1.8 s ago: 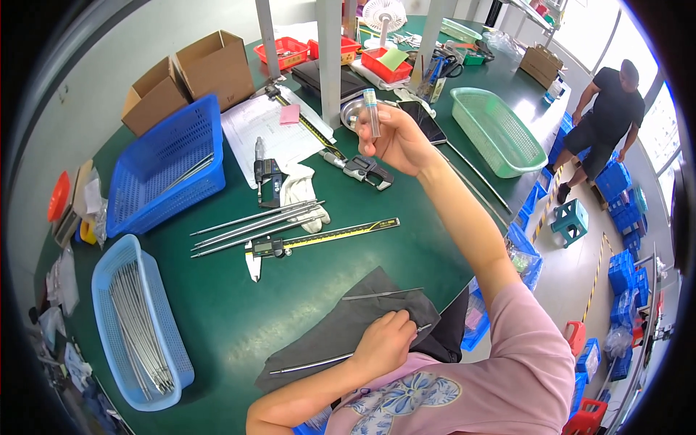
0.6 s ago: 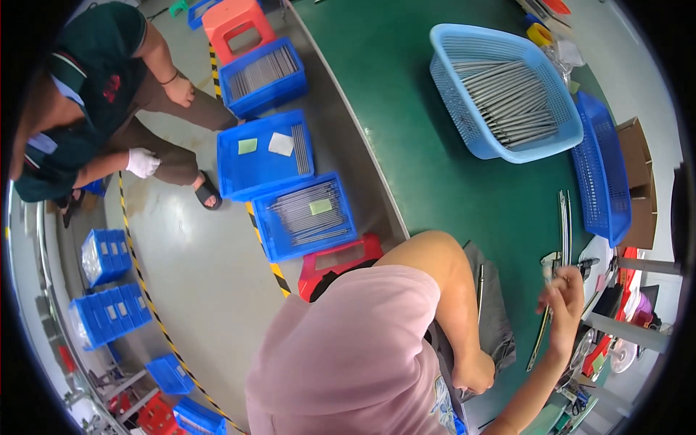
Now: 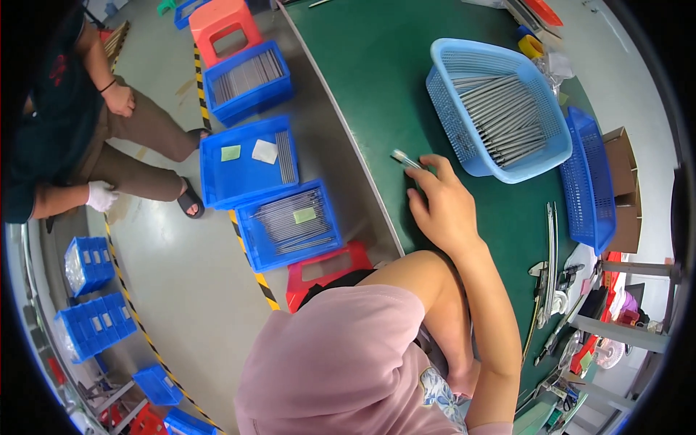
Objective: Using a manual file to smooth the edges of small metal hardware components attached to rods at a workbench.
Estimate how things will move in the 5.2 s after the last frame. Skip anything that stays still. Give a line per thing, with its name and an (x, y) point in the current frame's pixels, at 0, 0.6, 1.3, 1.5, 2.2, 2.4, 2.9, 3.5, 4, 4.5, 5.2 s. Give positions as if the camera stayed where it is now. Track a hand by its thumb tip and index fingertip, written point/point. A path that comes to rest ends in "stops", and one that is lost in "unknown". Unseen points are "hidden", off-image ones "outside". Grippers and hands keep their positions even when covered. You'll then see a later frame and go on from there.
small clear plastic lighter: (408, 162) (429, 134) (442, 132) stops
flat metal hand file: (499, 366) (499, 366) (499, 366) (499, 366) (465, 403) (457, 390) (455, 385) (449, 382) (456, 380) (451, 384) (461, 379)
long steel rod with collar fitting: hidden hidden (453, 324) (455, 329) (463, 331) (465, 337) (465, 339) (465, 342) stops
left hand: (455, 388)/(459, 384) (460, 380)/(464, 376) (449, 378)/(456, 375) (446, 378)/(452, 377) (447, 372)/(452, 373) stops
right hand: (414, 193)/(411, 173) (410, 183)/(422, 143) (475, 401)/(478, 399) (471, 387)/(472, 387) (427, 401)/(429, 401) (423, 393)/(423, 390) (424, 384)/(425, 383) (416, 381)/(426, 383) (421, 379)/(434, 384) (416, 387)/(427, 385) (421, 382)/(434, 384)

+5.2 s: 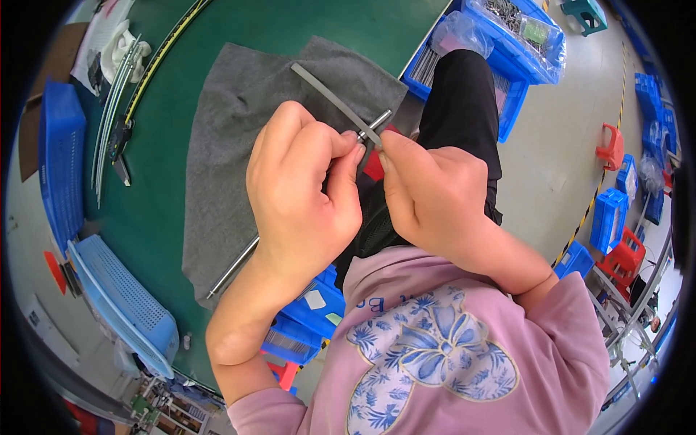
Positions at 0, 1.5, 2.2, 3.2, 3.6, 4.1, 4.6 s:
flat metal hand file: (341, 105) (349, 118) (374, 148) (412, 125) (413, 130) (377, 143) (350, 114)
long steel rod with collar fitting: (259, 238) (254, 250) (253, 253) (261, 245) (254, 246) (252, 242) (255, 239)
left hand: (348, 151)/(338, 155) (342, 144)/(334, 154) (340, 142)/(333, 151) (345, 165)/(347, 165) (355, 164)/(354, 154) (348, 151)/(346, 140) (348, 146)/(350, 139)
right hand: (396, 168)/(387, 145) (397, 180)/(390, 152) (414, 188)/(404, 159) (431, 169)/(419, 157) (430, 176)/(420, 167) (406, 184)/(400, 174) (396, 173)/(391, 153)

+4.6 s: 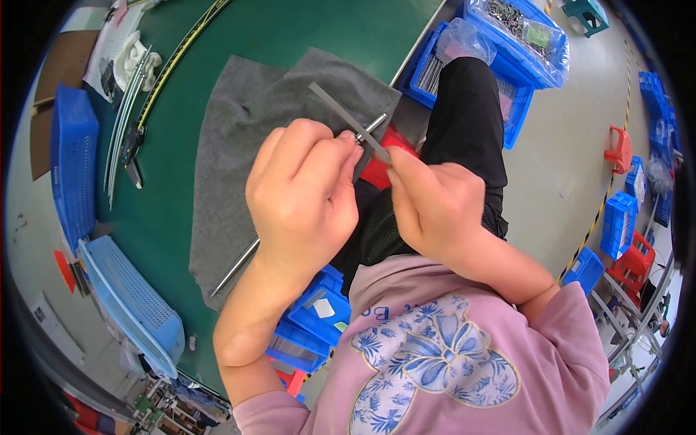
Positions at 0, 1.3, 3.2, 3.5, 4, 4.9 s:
flat metal hand file: (352, 122) (372, 144) (452, 107) (372, 135) (355, 121) (347, 116)
left hand: (350, 153)/(350, 145) (350, 151)/(346, 156) (356, 156)/(350, 156) (359, 152)/(351, 154) (361, 157)/(352, 160) (359, 159)/(353, 159)
right hand: (398, 179)/(392, 159) (413, 187)/(400, 155) (459, 135)/(442, 125) (406, 166)/(393, 186) (393, 163)/(389, 175) (388, 164)/(387, 174)

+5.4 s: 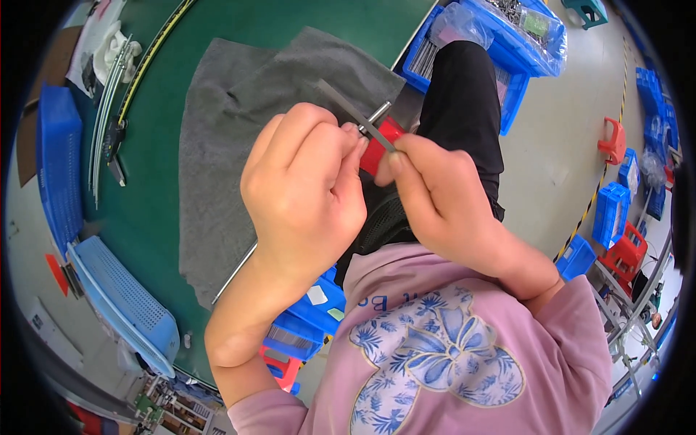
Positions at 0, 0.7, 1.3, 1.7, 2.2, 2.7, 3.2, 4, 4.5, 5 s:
flat metal hand file: (360, 119) (347, 109) (365, 123) (351, 104) (356, 113) (376, 133) (350, 112) (357, 119) (372, 136) (372, 135)
right hand: (391, 169)/(389, 167) (381, 159)/(381, 166) (374, 160)/(378, 160) (371, 157)/(371, 145) (377, 163)/(384, 157) (390, 172)/(395, 162) (402, 162)/(401, 170) (381, 166)/(388, 158) (377, 169)/(386, 164) (375, 169)/(386, 164)

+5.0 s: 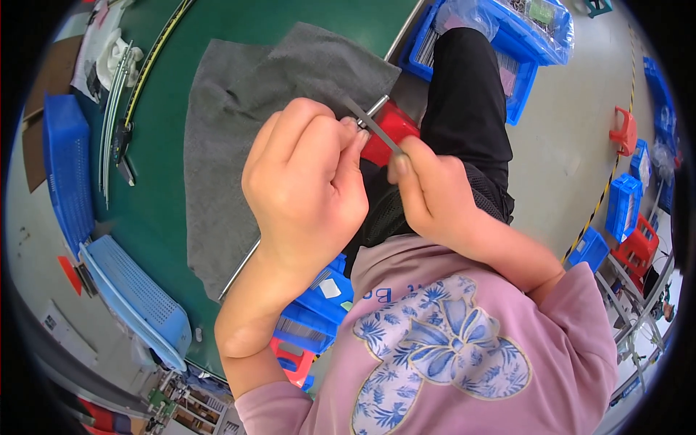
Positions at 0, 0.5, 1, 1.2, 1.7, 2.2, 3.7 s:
flat metal hand file: (374, 127) (340, 100) (382, 131) (360, 115) (354, 111) (380, 136) (412, 116)
long steel rod with collar fitting: (259, 241) (259, 242) (258, 243) (259, 240) (255, 246) (251, 253) (257, 244)
right hand: (378, 161)/(390, 156) (375, 152)/(374, 128) (409, 164)/(417, 168) (394, 158)/(402, 160) (389, 156)/(395, 158) (411, 170)/(412, 178) (442, 159)/(441, 130)

